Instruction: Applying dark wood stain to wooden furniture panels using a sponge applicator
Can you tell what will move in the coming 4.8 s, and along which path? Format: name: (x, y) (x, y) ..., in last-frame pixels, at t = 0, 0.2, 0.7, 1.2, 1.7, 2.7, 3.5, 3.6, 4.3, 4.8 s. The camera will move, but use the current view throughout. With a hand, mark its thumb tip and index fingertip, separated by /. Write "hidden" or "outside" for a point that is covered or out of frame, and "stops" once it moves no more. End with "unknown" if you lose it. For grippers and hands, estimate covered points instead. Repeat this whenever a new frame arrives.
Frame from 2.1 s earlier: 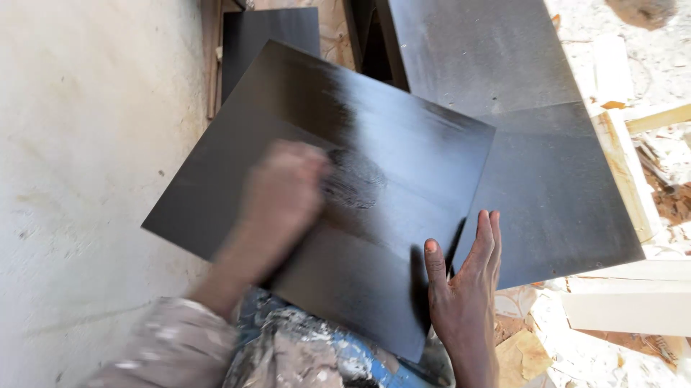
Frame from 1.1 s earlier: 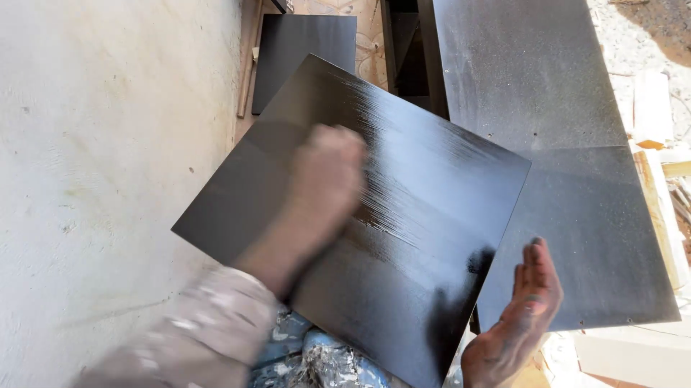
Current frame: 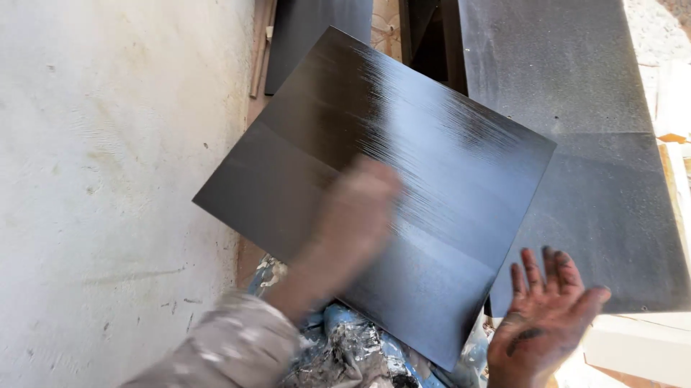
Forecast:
glossy dark-stained square panel: (378, 194) (377, 198) (384, 193) (383, 197) (383, 196) (392, 197) (400, 197) (406, 192) (414, 193) (427, 192)
orange-handled stain applicator: (387, 181) (229, 120) (479, 268) (293, 184) (340, 214) (235, 204) (260, 222) (215, 177) (198, 207) (178, 161)
left hand: (364, 204)/(392, 193) (243, 119)/(243, 116) (454, 282)/(480, 273) (303, 184)/(304, 184) (330, 233)/(353, 232) (229, 205)/(239, 198) (245, 217)/(264, 221) (200, 172)/(217, 182) (180, 199)/(183, 194) (180, 167)/(190, 147)
right hand: (606, 301)/(560, 252) (566, 273)/(532, 243) (601, 288)/(518, 251) (595, 291)/(499, 252) (588, 305)/(505, 272) (528, 338)/(454, 300) (520, 336)/(475, 296) (530, 331)/(482, 293) (546, 324)/(502, 288) (550, 326)/(505, 291)

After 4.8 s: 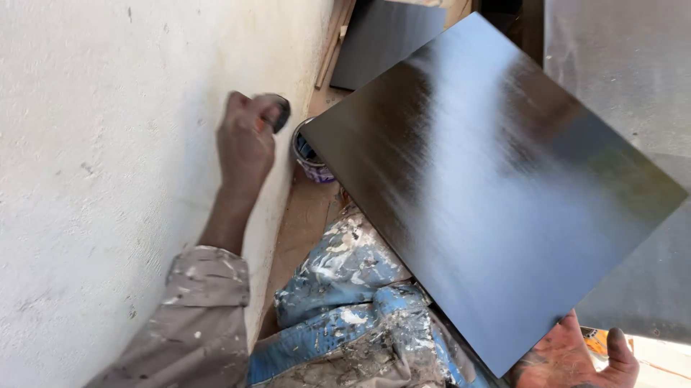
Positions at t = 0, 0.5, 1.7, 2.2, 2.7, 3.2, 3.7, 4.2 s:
glossy dark-stained square panel: (491, 183) (464, 193) (450, 189) outside (433, 34) (415, 122) (397, 115) (386, 87)
orange-handled stain applicator: (270, 115) (332, 169) (350, 61) outside (332, 11) (359, 52) (335, 72) (330, 83)
left hand: (270, 121)/(283, 104) (343, 185)/(343, 168) (337, 9)/(371, 48) outside outside (352, 19)/(363, 44) (322, 41)/(340, 61) (306, 56)/(321, 60)
right hand: (611, 328)/(559, 293) (608, 316)/(569, 305) (619, 250)/(600, 235) outside (534, 66)/(541, 54) (475, 151)/(488, 146) (480, 155)/(491, 143) (478, 34)/(478, 16)

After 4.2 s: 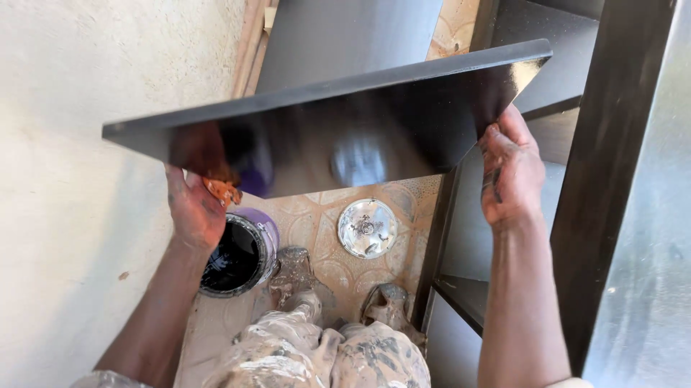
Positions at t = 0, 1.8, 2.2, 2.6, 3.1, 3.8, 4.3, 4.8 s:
glossy dark-stained square panel: (335, 135) outside (141, 365) stops
orange-handled stain applicator: (222, 191) hidden hidden (245, 337) (231, 91) outside hidden outside
hinged door panel with a tan side: (345, 38) (345, 38) (345, 38) (345, 38) (344, 48) (345, 40) outside outside
left hand: (163, 155)/(205, 139) outside (281, 285)/(283, 264) (305, 327)/(294, 317) (262, 103)/(240, 87) unknown
right hand: (487, 129)/(494, 95) (193, 310)/(165, 302) (305, 296)/(291, 296) (341, 213)/(356, 201) (386, 119)/(393, 132) (418, 171)/(396, 182) outside outside

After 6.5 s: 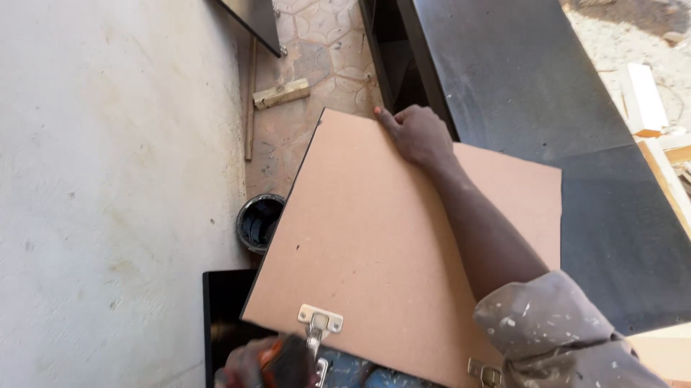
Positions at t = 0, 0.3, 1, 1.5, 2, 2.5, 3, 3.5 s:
orange-handled stain applicator: (283, 359) (278, 283) (274, 215) (287, 224) (225, 186) (359, 200) (543, 153) (307, 119)
hinged door panel with a tan side: (410, 253) (416, 248) (374, 179) (369, 168) (411, 230) (405, 244) (378, 248) (403, 249)
right hand: (378, 104)/(402, 138) (368, 117)/(382, 111) (312, 125)/(329, 107) (316, 112)/(325, 103) (444, 134)/(449, 133) (528, 161)/(546, 157) (531, 209)/(518, 215) (540, 211)/(528, 207)

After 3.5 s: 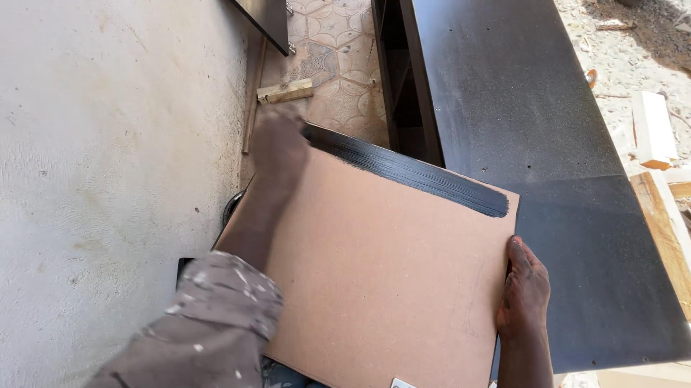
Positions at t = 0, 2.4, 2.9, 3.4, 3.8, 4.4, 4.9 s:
orange-handled stain applicator: (297, 127) (534, 223) (243, 141) (516, 228) (266, 167) (401, 148) (218, 198)
hinged door panel with a tan side: (378, 264) (350, 258) (358, 261) (357, 266) (354, 276) (370, 263) (376, 259)
left hand: (298, 129)/(301, 124) (553, 242)/(555, 239) (234, 147)/(240, 132) (542, 248)/(539, 242) (269, 158)/(277, 161) (395, 164)/(405, 157) (224, 189)/(216, 189)
right hand: (515, 241)/(506, 235) (338, 326)/(332, 290) (320, 366)/(327, 291) (343, 320)/(344, 282) (309, 368)/(319, 294) (332, 360)/(329, 305) (312, 334)/(320, 265)

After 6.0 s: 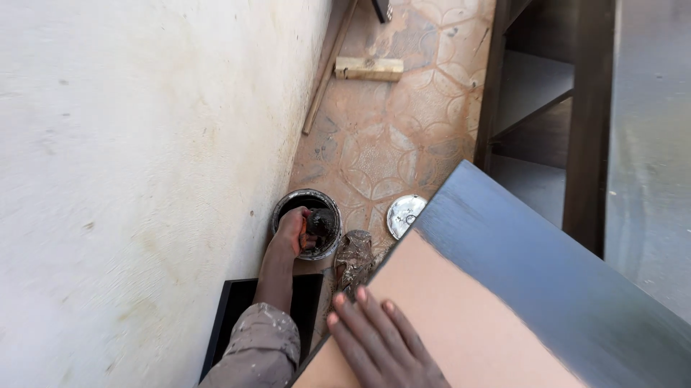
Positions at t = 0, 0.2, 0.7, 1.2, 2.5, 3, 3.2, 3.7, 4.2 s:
orange-handled stain applicator: (315, 226) (292, 228) (458, 375) outside outside (405, 178) (572, 306) (448, 204) (645, 365)
hinged door panel with a tan side: (480, 323) (516, 376) outside outside (505, 385) outside (501, 371) outside (504, 380)
left hand: (308, 214)/(312, 217) (291, 212)/(303, 213) (464, 355)/(469, 321) outside outside (419, 182)/(413, 178) (542, 320)/(567, 321) (454, 210)/(461, 216) (617, 381)/(637, 361)
right hand: (342, 371)/(334, 315) outside outside outside outside outside outside outside outside

